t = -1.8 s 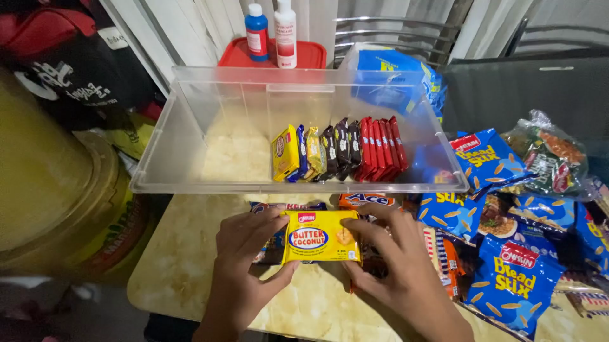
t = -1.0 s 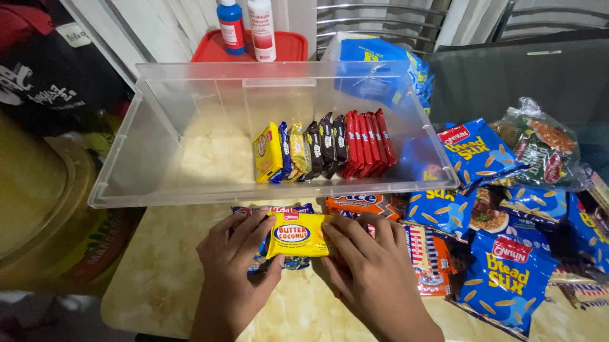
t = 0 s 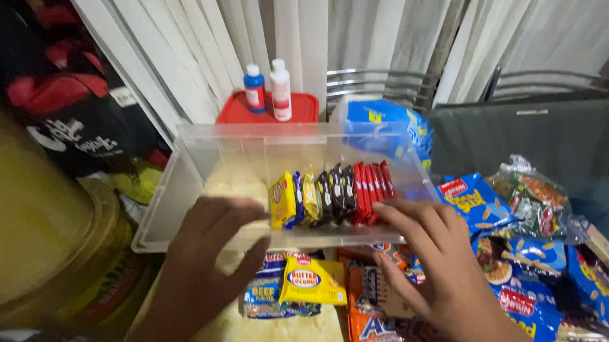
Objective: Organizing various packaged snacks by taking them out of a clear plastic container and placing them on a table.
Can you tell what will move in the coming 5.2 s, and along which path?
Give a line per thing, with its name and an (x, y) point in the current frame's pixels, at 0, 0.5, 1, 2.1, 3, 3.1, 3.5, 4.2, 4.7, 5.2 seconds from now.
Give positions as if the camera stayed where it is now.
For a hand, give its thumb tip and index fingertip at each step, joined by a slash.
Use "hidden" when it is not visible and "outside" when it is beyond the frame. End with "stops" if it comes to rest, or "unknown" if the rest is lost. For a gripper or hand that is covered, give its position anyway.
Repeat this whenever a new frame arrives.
yellow Butter Coconut biscuit pack: (282, 199) (282, 199) (265, 201) (271, 193) (271, 161) (275, 154) (293, 149) (310, 149) (322, 193) (316, 205)
left hand: (261, 244)/(260, 215) (265, 192)/(279, 172) (267, 189)/(283, 178) (255, 193)/(277, 186) (252, 169)/(281, 134) (255, 165)/(283, 125) (266, 155)/(293, 109) (278, 175)/(287, 108) (291, 230)/(280, 163) (285, 238)/(271, 173)
right hand: (380, 259)/(380, 207) (309, 230)/(283, 205) (277, 227)/(271, 220) (277, 222)/(273, 217) (291, 203)/(280, 185) (298, 196)/(286, 181) (319, 183)/(319, 144) (334, 192)/(349, 123) (363, 227)/(362, 155) (357, 239)/(355, 170)

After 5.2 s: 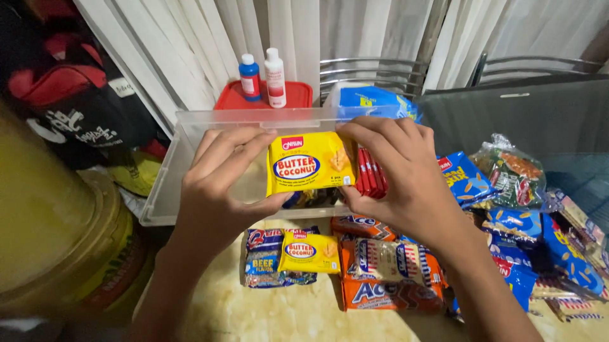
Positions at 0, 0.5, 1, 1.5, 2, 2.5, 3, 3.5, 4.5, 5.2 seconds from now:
yellow Butter Coconut biscuit pack: (311, 163) (315, 230) (310, 275) (303, 276) (304, 272) (309, 285) stops
blue vanilla Fudgee Barr pack: (290, 200) (290, 200) (290, 200) (290, 200) (290, 200) (290, 200) (290, 200) (283, 180) (279, 164) (293, 135)
left hand: (284, 195)/(271, 134) (286, 263)/(273, 210) (288, 300)/(281, 259) (292, 297)/(290, 255) (293, 301)/(284, 250) (263, 244)/(259, 208) (272, 167)/(279, 149) (276, 167)/(292, 160) (266, 178)/(280, 155) (272, 153)/(279, 107)
right hand: (348, 194)/(345, 129) (347, 259)/(346, 200) (335, 300)/(328, 248) (320, 293)/(323, 256) (325, 290)/(331, 249) (351, 244)/(347, 200) (317, 194)/(303, 174) (296, 212)/(277, 198) (301, 171)/(290, 163) (332, 159)/(323, 135)

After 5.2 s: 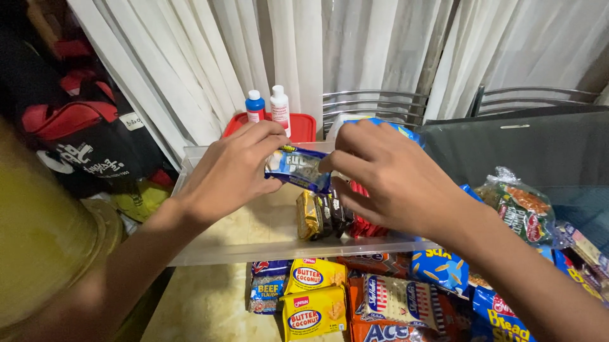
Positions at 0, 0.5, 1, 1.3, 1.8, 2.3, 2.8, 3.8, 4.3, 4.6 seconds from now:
blue vanilla Fudgee Barr pack: (299, 168) (329, 170) (351, 200) (355, 219) (348, 260) (348, 303) (346, 294) stops
left hand: (277, 184)/(285, 140) (300, 202)/(305, 139) (318, 230)/(307, 163) (313, 247)/(291, 196) (309, 287)/(295, 258) (314, 325)/(303, 300) (316, 322)/(309, 303) (305, 310)/(294, 284) (287, 216)/(287, 195) (286, 199)/(294, 181)
right hand: (338, 192)/(328, 169) (364, 199)/(357, 142) (388, 229)/(394, 175) (398, 248)/(404, 194) (385, 289)/(398, 239) (379, 332)/(388, 294) (368, 317)/(371, 279) (378, 307)/(382, 264) (365, 243)/(353, 192) (339, 227)/(322, 198)

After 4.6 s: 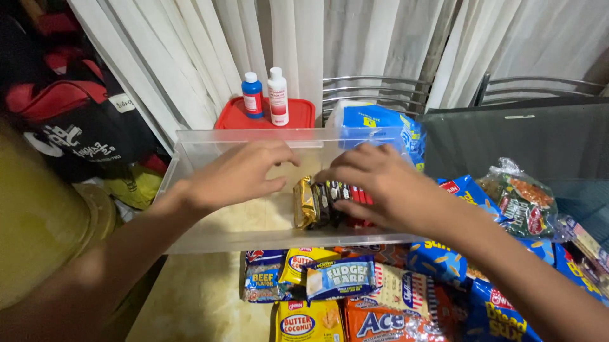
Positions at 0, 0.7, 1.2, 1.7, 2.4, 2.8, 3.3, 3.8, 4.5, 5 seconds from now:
gold Fudgee Barr pack: (304, 202) (298, 211) (298, 202) (298, 191) (303, 165) (318, 154) (322, 161) (332, 161) (347, 187) (426, 267)
left hand: (284, 181)/(293, 162) (291, 192)/(307, 180) (293, 188)/(303, 188) (287, 191)/(300, 184) (287, 166)/(309, 135) (290, 162)/(312, 122) (294, 181)/(302, 123) (297, 191)/(291, 132) (314, 218)/(304, 170) (397, 293)/(391, 254)
right hand: (338, 209)/(321, 179) (308, 221)/(298, 219) (302, 222)/(299, 221) (306, 213)/(298, 206) (343, 204)/(326, 186) (328, 200)/(339, 118) (350, 197)/(361, 137) (367, 192)/(375, 131) (383, 215)/(389, 154) (446, 297)/(473, 247)

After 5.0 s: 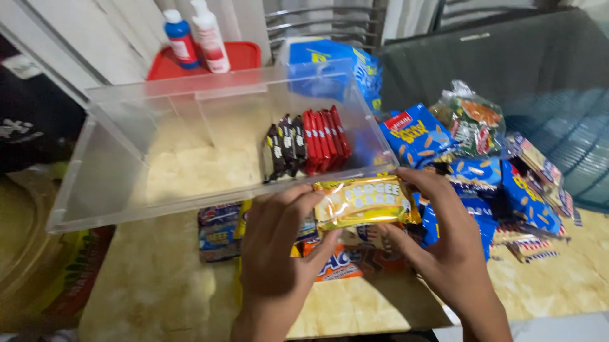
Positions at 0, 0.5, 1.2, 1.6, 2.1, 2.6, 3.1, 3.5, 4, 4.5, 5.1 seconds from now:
gold Fudgee Barr pack: (364, 201) (400, 218) (400, 213) (403, 210) (395, 215) stops
dark brown chocolate Fudgee Barr pack: (273, 152) (273, 152) (273, 152) (273, 152) (273, 152) (273, 152) (253, 145) (242, 144) (233, 112) (235, 91) (249, 100)
left hand: (333, 231)/(318, 192) (381, 240)/(374, 203) (392, 230)/(382, 195) (383, 223)/(377, 193) (247, 135)/(253, 105) (244, 150)/(259, 121) (245, 156)/(266, 132) (238, 163)/(258, 130) (222, 123)/(241, 75) (219, 116)/(209, 55) (235, 140)/(195, 66)
right hand: (382, 227)/(404, 174) (418, 242)/(443, 197) (409, 235)/(435, 191) (414, 232)/(432, 185) (345, 165)/(316, 135) (275, 176)/(248, 171) (265, 168)/(260, 174) (258, 159)/(243, 158) (267, 147)/(231, 123) (256, 140)/(243, 43) (288, 130)/(282, 56)

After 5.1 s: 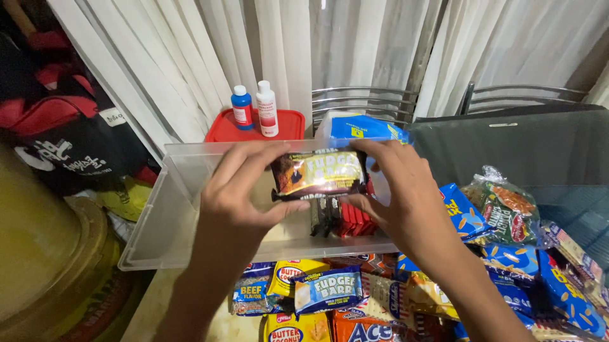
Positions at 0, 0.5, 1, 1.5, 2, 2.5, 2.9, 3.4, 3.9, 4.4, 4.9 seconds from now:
dark brown chocolate Fudgee Barr pack: (319, 175) (325, 180) (379, 193) (480, 242) (494, 259) (503, 262) (500, 263) (500, 263) (500, 263) hidden hidden
left hand: (303, 207)/(285, 149) (310, 210)/(287, 157) (360, 219)/(340, 173) (464, 280)/(449, 224) (498, 296)/(478, 246) (504, 300)/(484, 251) (463, 258)/(458, 216) (334, 227)/(330, 190) (297, 188)/(300, 164) (292, 186)/(316, 167) (305, 188)/(311, 187)
right hand: (346, 201)/(351, 145) (352, 207)/(364, 150) (407, 223)/(430, 172) (502, 275)/(529, 233) (512, 290)/(536, 253) (514, 291)/(529, 253) (497, 275)/(510, 232) (407, 250)/(407, 198) (330, 213)/(315, 170) (308, 220)/(293, 212) (312, 220)/(308, 216)

